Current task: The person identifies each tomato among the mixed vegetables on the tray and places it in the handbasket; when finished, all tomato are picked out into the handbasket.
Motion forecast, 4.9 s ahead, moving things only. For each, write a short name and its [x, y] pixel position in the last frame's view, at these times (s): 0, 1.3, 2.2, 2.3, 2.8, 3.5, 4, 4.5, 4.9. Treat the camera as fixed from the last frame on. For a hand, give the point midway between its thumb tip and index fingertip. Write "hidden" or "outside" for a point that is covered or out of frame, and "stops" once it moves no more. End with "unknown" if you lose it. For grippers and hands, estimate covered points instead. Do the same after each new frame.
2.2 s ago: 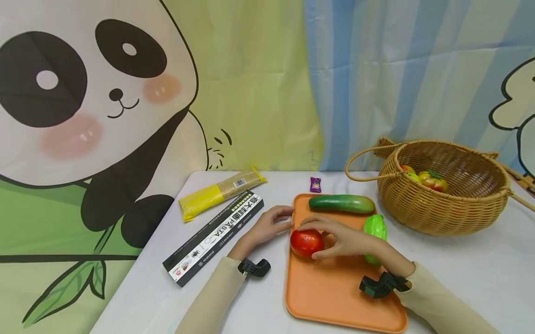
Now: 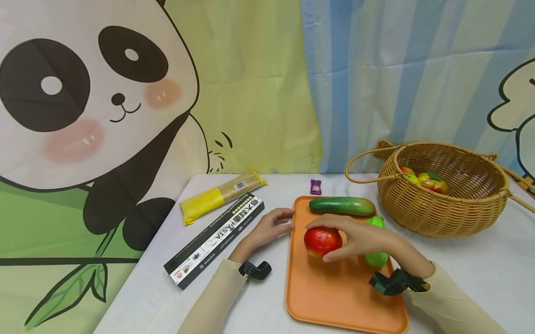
red tomato: [323, 241] [348, 214] [369, 180] [371, 178] [389, 169] [420, 160] [437, 155] [438, 159] [431, 163]
right hand: [314, 246] [341, 216] [363, 181] [365, 179] [383, 170] [413, 158] [431, 150] [431, 154] [425, 159]

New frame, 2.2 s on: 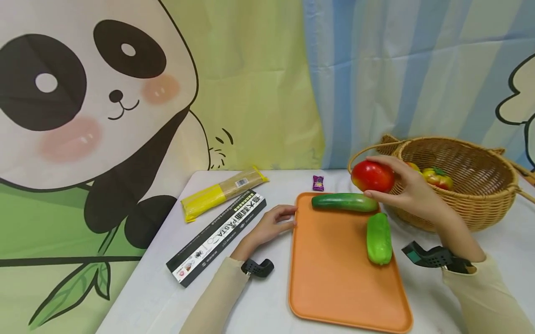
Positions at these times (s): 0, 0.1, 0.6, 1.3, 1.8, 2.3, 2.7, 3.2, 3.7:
red tomato: [373, 177] [375, 175] [393, 166] [426, 156] [444, 151] [444, 154] [437, 159] [434, 164] [437, 173]
right hand: [367, 178] [369, 176] [388, 166] [419, 154] [437, 146] [437, 149] [431, 155] [430, 160] [429, 160]

